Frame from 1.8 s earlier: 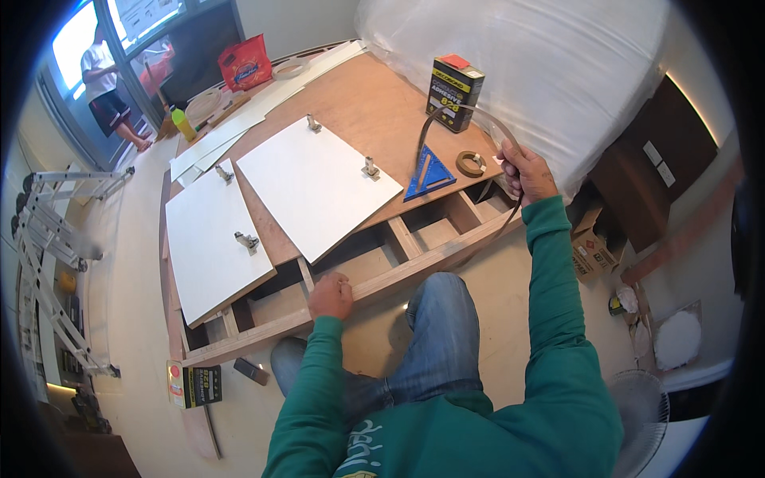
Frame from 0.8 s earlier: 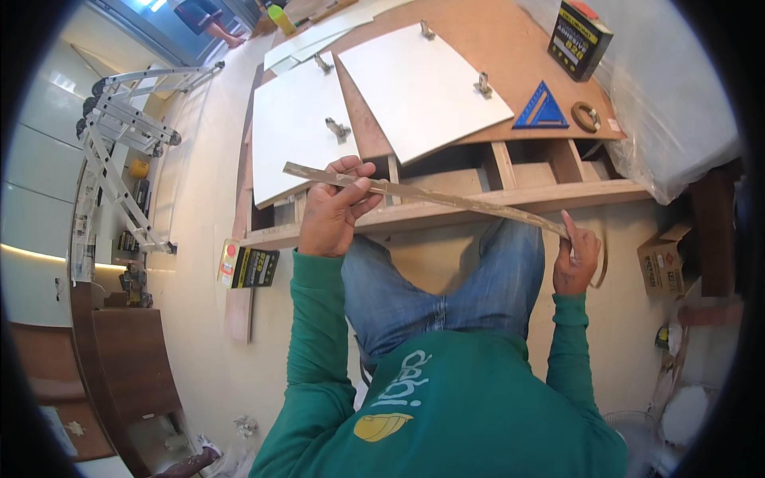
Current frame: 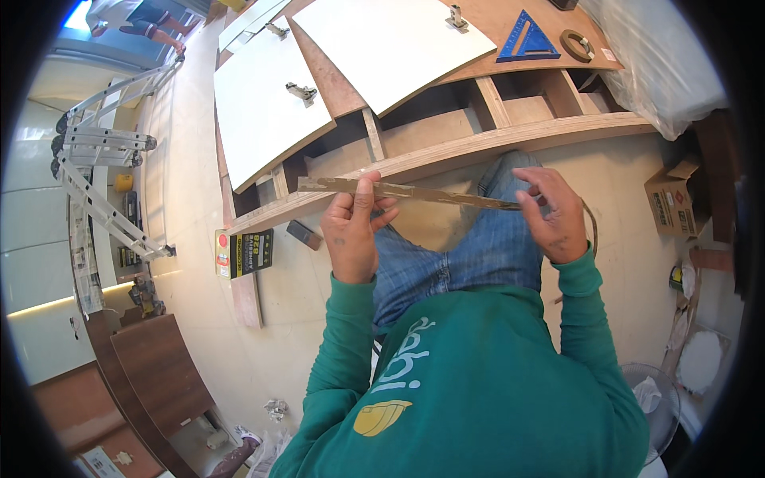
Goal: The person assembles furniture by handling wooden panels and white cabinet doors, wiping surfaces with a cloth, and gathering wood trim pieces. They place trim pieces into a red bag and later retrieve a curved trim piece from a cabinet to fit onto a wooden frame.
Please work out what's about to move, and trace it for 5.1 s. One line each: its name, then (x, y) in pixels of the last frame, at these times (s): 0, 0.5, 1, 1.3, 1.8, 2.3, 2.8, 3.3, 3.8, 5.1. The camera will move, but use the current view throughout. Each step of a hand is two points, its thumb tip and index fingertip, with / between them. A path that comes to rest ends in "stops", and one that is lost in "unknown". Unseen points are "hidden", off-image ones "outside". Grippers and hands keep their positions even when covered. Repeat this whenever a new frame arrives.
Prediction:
long brown edge-banding strip: (508, 206) (522, 215) (538, 214) (546, 213) (555, 204) (565, 203) (559, 200) (560, 199) (561, 198) (486, 202)
left hand: (363, 183)/(375, 176) (354, 194)/(366, 178) (370, 195)/(376, 185) (400, 203)/(408, 192) (394, 198)/(404, 201) (408, 198)/(411, 207) (383, 204)/(384, 212) (391, 203)/(391, 208) (422, 215)/(419, 218) (262, 214)/(268, 218)
right hand: (523, 205)/(519, 177) (444, 211)/(443, 200) (464, 211)/(462, 201) (447, 212)/(444, 201) (449, 206)/(446, 196) (439, 215)/(445, 211) (405, 214)/(411, 201) (409, 212)/(420, 201) (418, 231)/(435, 214) (557, 213)/(541, 215)

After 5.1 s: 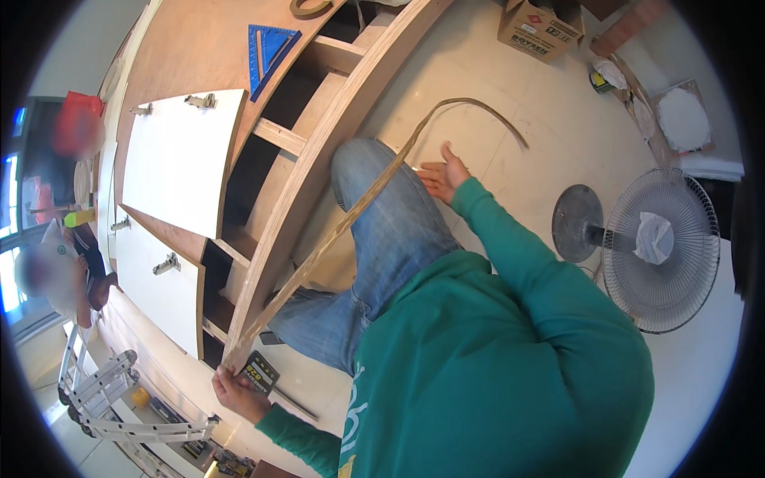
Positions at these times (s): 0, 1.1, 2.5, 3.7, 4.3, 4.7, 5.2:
long brown edge-banding strip: (361, 206) (336, 202) (254, 203) (281, 194) (303, 269) (290, 208) (288, 219)
left hand: (218, 370)/(224, 368) (239, 446)/(244, 454) (262, 228)/(260, 216) (296, 233)/(288, 234) (266, 246)/(274, 249) (295, 236)/(295, 230) (297, 245)/(288, 230)
right hand: (432, 149)/(421, 163) (353, 84)/(338, 89) (323, 205)/(323, 210) (282, 212)/(299, 211) (300, 184)/(311, 191) (295, 217)/(300, 217) (292, 220)/(295, 227)

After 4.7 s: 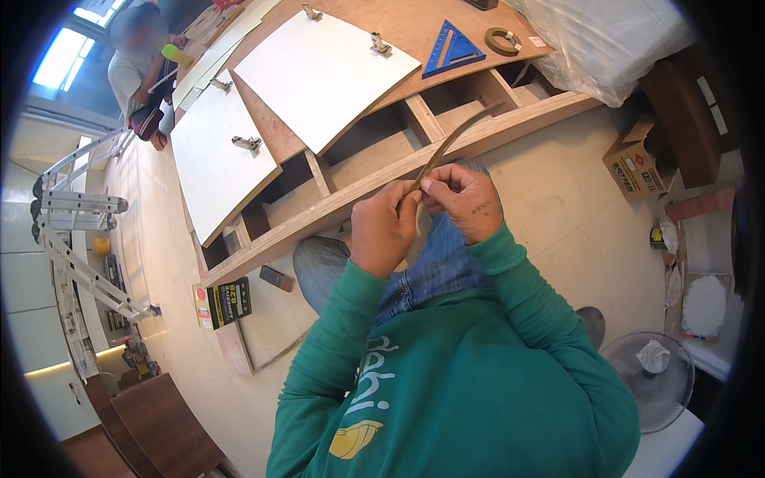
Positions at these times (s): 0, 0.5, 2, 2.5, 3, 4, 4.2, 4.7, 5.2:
long brown edge-banding strip: (426, 172) (417, 179) (412, 198) (380, 203) (397, 192) (393, 177) (394, 176) (387, 201) (388, 191)
left hand: (415, 195)/(415, 191) (410, 203)/(411, 187) (410, 218)/(410, 205) (382, 208)/(386, 203) (396, 208)/(403, 216) (391, 206)/(395, 206) (391, 211)/(388, 216) (393, 213)/(397, 224) (387, 207)/(394, 222)
right hand: (428, 181)/(426, 184) (419, 182)/(415, 189) (420, 198)/(424, 198) (482, 159)/(481, 162) (447, 182)/(446, 182) (387, 190)/(391, 186) (385, 188)/(390, 191) (390, 171)/(396, 179) (393, 191)/(394, 196)

